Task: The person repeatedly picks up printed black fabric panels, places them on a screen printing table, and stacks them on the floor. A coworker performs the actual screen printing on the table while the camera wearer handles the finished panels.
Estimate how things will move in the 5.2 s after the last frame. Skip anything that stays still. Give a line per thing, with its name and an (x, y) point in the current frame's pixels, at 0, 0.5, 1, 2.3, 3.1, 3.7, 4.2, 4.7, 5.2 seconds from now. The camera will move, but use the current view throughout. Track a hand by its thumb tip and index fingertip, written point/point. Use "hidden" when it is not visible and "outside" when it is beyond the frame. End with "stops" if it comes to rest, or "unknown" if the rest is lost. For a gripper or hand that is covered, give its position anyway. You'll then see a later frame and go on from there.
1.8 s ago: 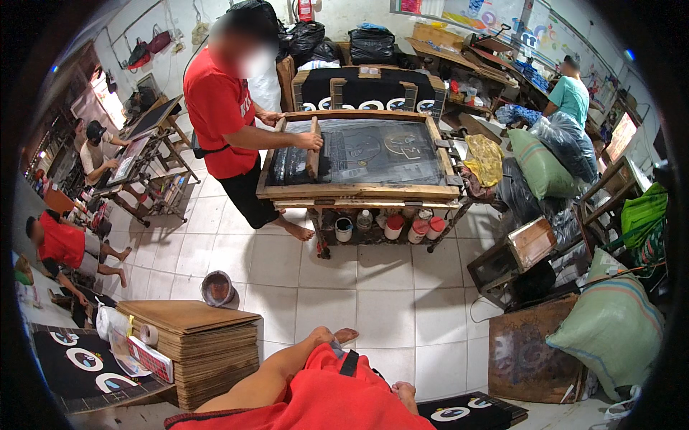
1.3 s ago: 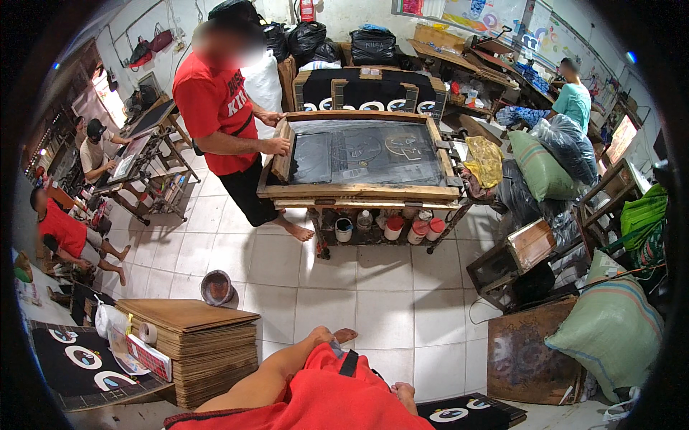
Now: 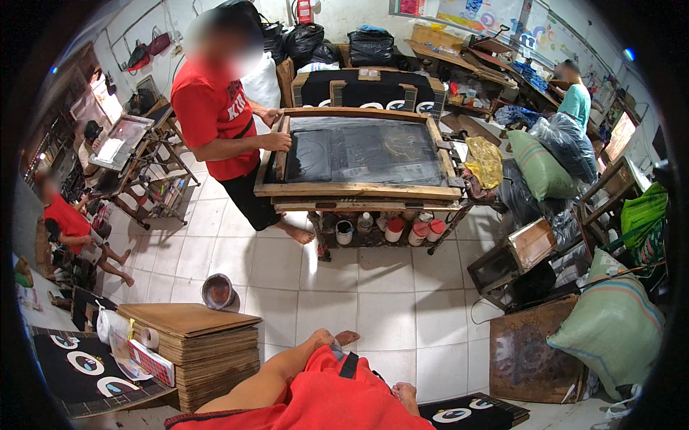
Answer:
black cat-print fabric panel on board: hidden hidden hidden (358, 147) (399, 303) (530, 352) (484, 413) (495, 397) (501, 399)
left hand: (334, 342)/(331, 341) (334, 342)/(331, 341) (329, 332)/(328, 331) (265, 188)/(265, 191) (333, 189)/(334, 181) (412, 209)/(423, 225) (443, 212)/(452, 231) (440, 202)/(452, 219) (440, 195)/(451, 207)
right hand: (397, 385)/(395, 384) (397, 384)/(395, 384) (395, 387)/(394, 387) (374, 185)/(371, 185) (352, 405)/(371, 396) outside outside outside outside

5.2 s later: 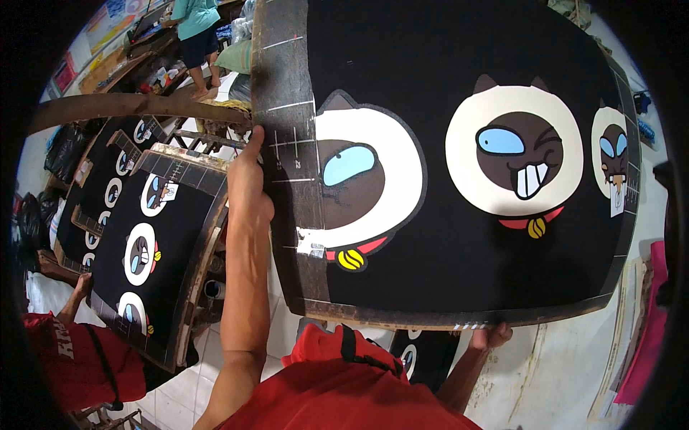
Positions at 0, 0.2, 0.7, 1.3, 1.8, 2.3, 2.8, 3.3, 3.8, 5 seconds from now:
black cat-print fabric panel on board: (484, 145) (479, 143) (481, 148) (477, 146) (480, 141) (482, 137) (476, 148) (442, 151) (438, 218) (438, 326)
left hand: (259, 130)/(270, 134) (259, 127)/(275, 129) (264, 124)/(272, 129) (261, 120)/(273, 128) (261, 120)/(272, 127) (261, 122)/(272, 132) (267, 132)/(284, 138) (260, 131)/(260, 150) (321, 154)/(309, 148) (324, 273)/(321, 275)
right hand: (503, 328)/(510, 302) (502, 326)/(510, 303) (505, 329)/(512, 299) (507, 325)/(513, 297) (505, 329)/(512, 296) (494, 313)/(492, 297) (605, 200)/(615, 170) (544, 151)/(533, 138) (485, 254)/(487, 249) (439, 336)/(443, 335)

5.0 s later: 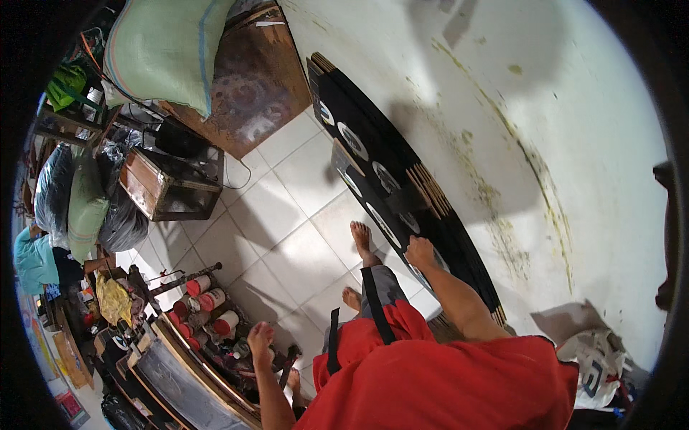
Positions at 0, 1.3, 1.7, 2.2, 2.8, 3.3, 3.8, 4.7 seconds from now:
black cat-print fabric panel on board: (401, 239) (447, 262) (447, 258) (447, 257) (451, 258) (443, 258) (440, 251) (401, 234)
left hand: (265, 325)/(267, 324) (318, 372)/(320, 373) (320, 369)/(321, 369) (322, 371)/(324, 372) (324, 362)/(326, 362) (341, 362)/(341, 360) (363, 363)/(361, 363) (243, 397)/(244, 391)
right hand: (409, 249)/(413, 242) (458, 282)/(461, 279) (462, 279)/(465, 278) (464, 277)/(467, 277) (468, 273)/(473, 271) (442, 258)/(445, 251) (441, 254)/(442, 248) (415, 235)/(420, 232)

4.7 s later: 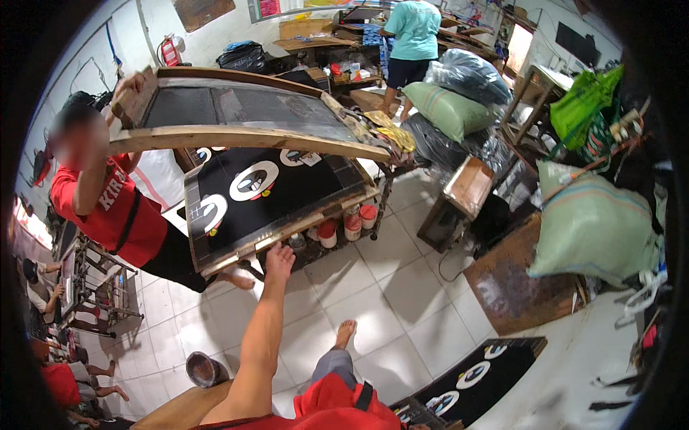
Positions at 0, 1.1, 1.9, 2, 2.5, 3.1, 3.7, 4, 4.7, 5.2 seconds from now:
black cat-print fabric panel on board: (264, 188) (252, 177) (408, 310) (432, 304) (505, 274) (540, 263) (559, 265) stops
left hand: (279, 244)/(283, 247) (257, 225)/(254, 228) (327, 397)/(330, 383) (335, 380)/(341, 371) (357, 277)/(390, 293) (396, 229)/(423, 254) (419, 216)/(440, 245) (421, 217)/(443, 244) (419, 217)/(438, 248) (415, 218)/(437, 244)
right hand: (410, 428)/outside (433, 323)/(432, 322) (532, 382)/(523, 382) (540, 402)/(532, 402) outside unknown

